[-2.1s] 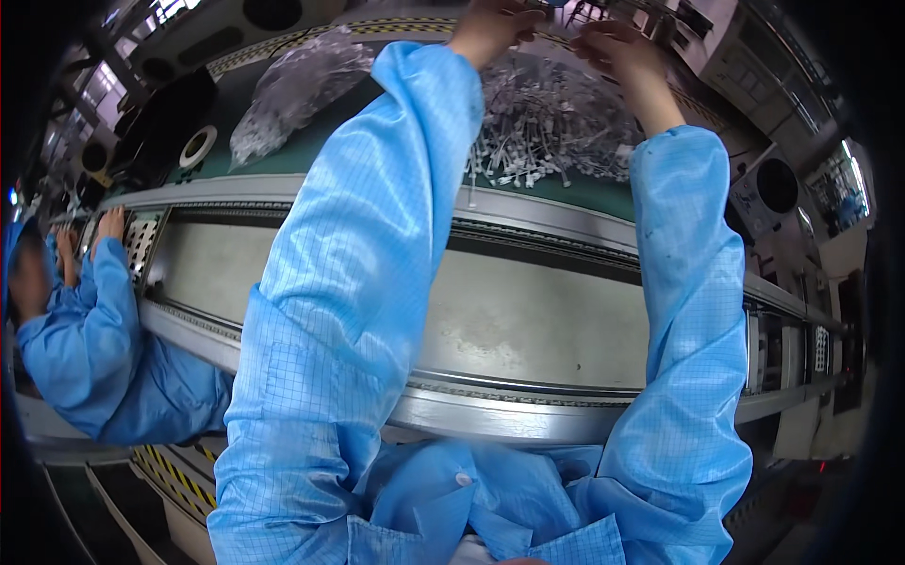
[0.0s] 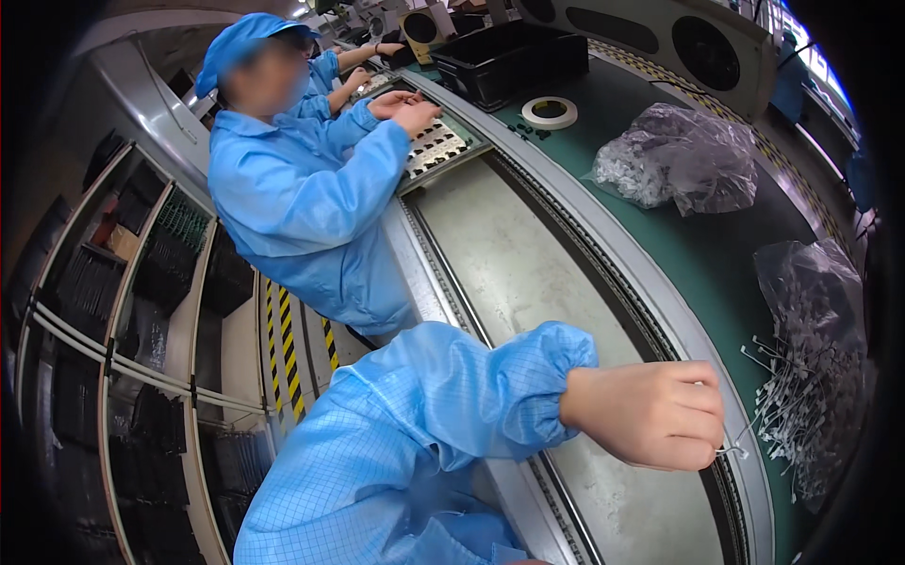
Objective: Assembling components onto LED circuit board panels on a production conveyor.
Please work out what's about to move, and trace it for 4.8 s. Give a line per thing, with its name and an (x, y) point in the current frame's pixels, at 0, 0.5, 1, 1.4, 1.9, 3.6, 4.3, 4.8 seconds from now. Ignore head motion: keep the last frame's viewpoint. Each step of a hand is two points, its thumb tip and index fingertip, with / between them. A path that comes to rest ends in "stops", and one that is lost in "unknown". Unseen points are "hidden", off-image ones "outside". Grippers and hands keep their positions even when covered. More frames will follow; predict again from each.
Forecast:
green carrier with white circuit panel: (428, 145) (428, 145) (557, 302) (559, 295) (559, 305) stops
wire with white connectors: hidden hidden hidden hidden (658, 239) (614, 243) (617, 250) (602, 247)
wire with white connectors: (731, 451) (720, 472) (585, 276) (517, 207) (562, 192) (526, 202) (575, 194) (573, 208)
left hand: (698, 459)/(696, 453) (692, 461)/(693, 455) (508, 189)/(504, 181) (518, 196)/(508, 196) (562, 170)/(560, 160) (508, 215)/(514, 210) (557, 207)/(558, 205) (545, 229)/(551, 226)

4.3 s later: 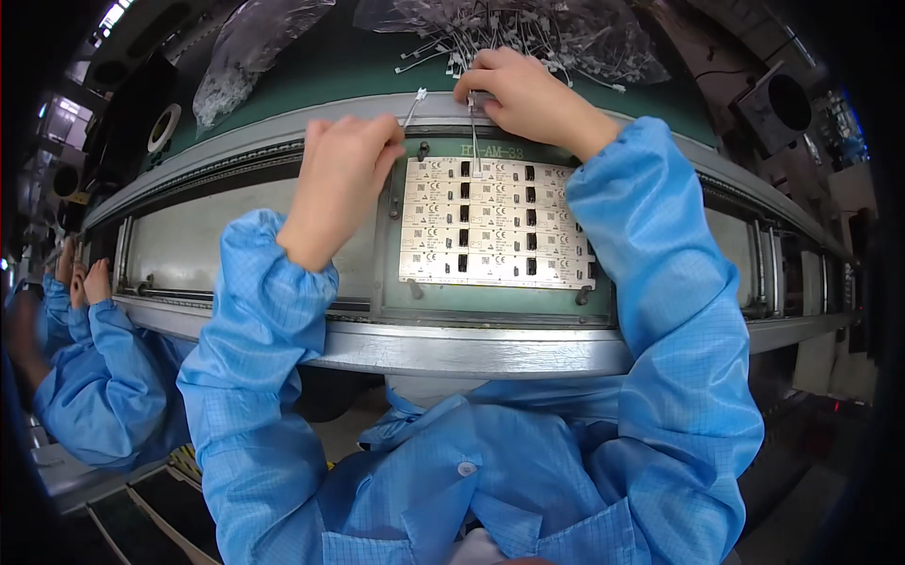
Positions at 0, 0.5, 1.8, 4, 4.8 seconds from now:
wire with white connectors: (412, 113) (414, 130) stops
wire with white connectors: hidden hidden (518, 97) (545, 144) (545, 144)
left hand: (394, 145)/(394, 142) (397, 178)/(396, 171) (388, 67)/(386, 63) (390, 184)/(389, 178) (391, 189)/(392, 180)
right hand: (484, 97)/(463, 88) (477, 107)/(475, 99) (562, 132)/(558, 120) unknown

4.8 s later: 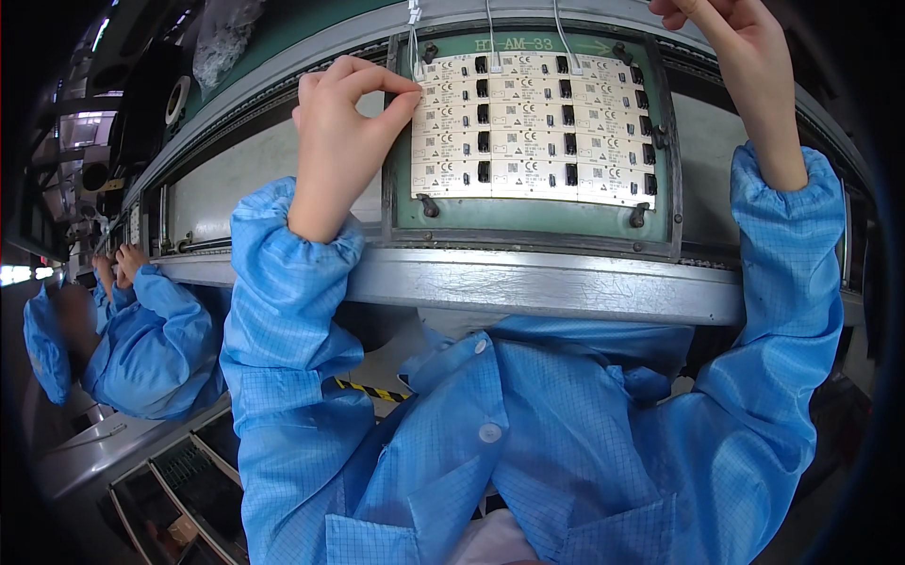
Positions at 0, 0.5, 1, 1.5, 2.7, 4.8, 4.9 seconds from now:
wire with white connectors: (412, 51) (409, 53) (409, 57) (422, 71) stops
wire with white connectors: hidden hidden hidden (578, 25) (520, 50) stops
left hand: (408, 101)/(408, 92) (404, 95)/(402, 89) (403, 103)/(404, 97) (408, 43)/(405, 36) outside (421, 133)/(424, 125) (421, 135)/(427, 126)
right hand: outside outside outside (613, 53)/(603, 32) (543, 94)/(541, 89) outside outside

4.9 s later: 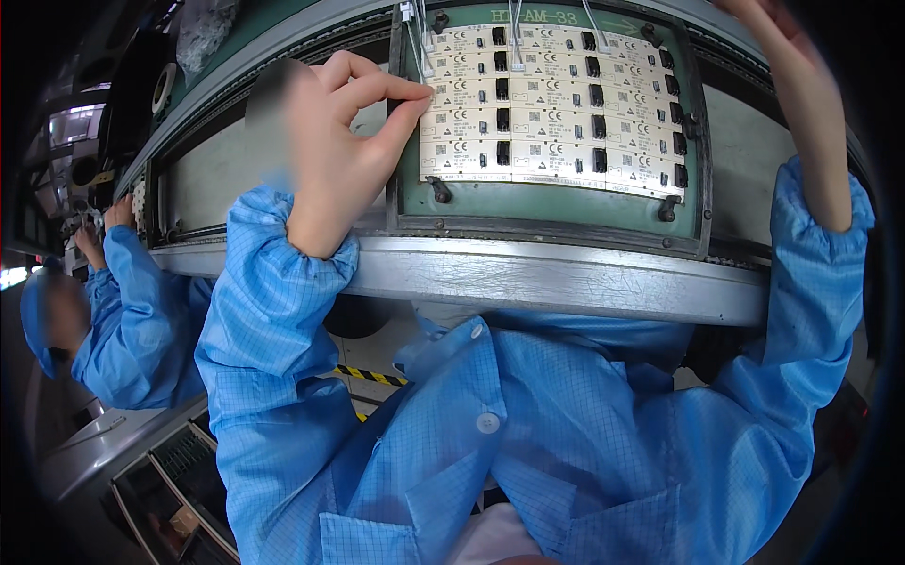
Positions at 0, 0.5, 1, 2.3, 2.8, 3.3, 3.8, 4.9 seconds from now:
wire with white connectors: hidden outside outside (591, 15) (603, 40) stops
wire with white connectors: hidden hidden hidden (405, 71) (426, 71) (434, 77) (429, 78) (437, 92)
left hand: (413, 107)/(420, 97) (396, 115)/(418, 96) outside (381, 121)/(385, 101) (423, 133)/(424, 126) (414, 144)/(418, 132) (411, 150)/(424, 131) (399, 46)/(408, 18)
right hand: outside (719, 23)/(714, 20) (654, 57)/(655, 46) (629, 83)/(623, 72) outside unknown

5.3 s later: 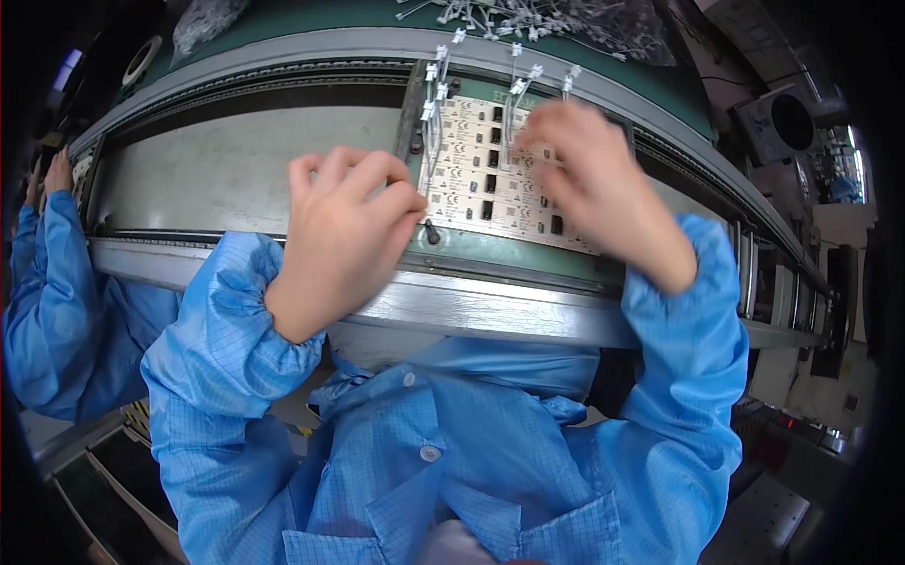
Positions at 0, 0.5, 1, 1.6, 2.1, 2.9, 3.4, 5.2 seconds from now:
wire with white connectors: (427, 155) (429, 153) (420, 158) (439, 140) stops
wire with white connectors: hidden hidden hidden (601, 132) (587, 139) (596, 158) stops
left hand: (407, 212)/(412, 207) (389, 209)/(399, 203) (394, 210)/(406, 203) (476, 3)/outside outside (476, 185)/(478, 183) (472, 198)/(484, 188) outside
right hand: (559, 146)/(538, 125) (565, 31)/(564, 25) (612, 21)/(615, 20) (597, 171)/(600, 158) (575, 178)/(575, 173) (516, 7)/(519, 6) outside (598, 130)/(589, 113)

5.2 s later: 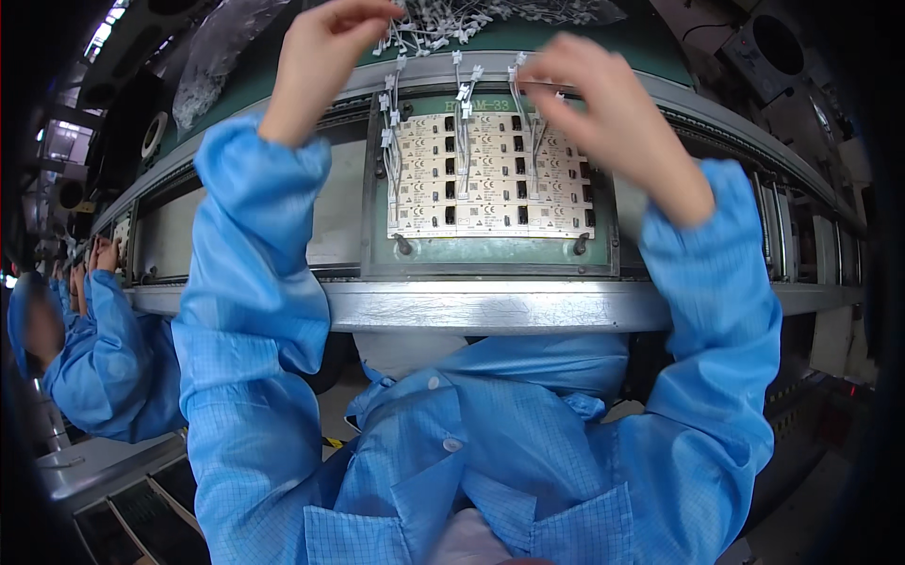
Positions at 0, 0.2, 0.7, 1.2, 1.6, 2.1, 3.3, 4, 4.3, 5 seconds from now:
wire with white connectors: (394, 28) (390, 53) (476, 159) (459, 161) (459, 161) (463, 170) (456, 173) stops
wire with white connectors: hidden hidden hidden hidden hidden hidden (538, 168) (507, 171) stops
left hand: (383, 25)/(391, 24) (385, 83)/(387, 69) (462, 215)/(470, 211) (439, 215)/(442, 210) (440, 220)/(442, 214) (445, 237)/(451, 222) (391, 38)/(384, 17) (518, 68)/(518, 60) (546, 94)/(555, 81) (468, 80)/(438, 67)
right hand: (540, 106)/(527, 91) (465, 18)/(456, 6) (421, 34)/(418, 26) (421, 33)/(425, 32) outside (581, 29)/(566, 29) (551, 225)/(546, 215) (563, 94)/(538, 81) (582, 100)/(546, 93) (602, 88)/(583, 81)

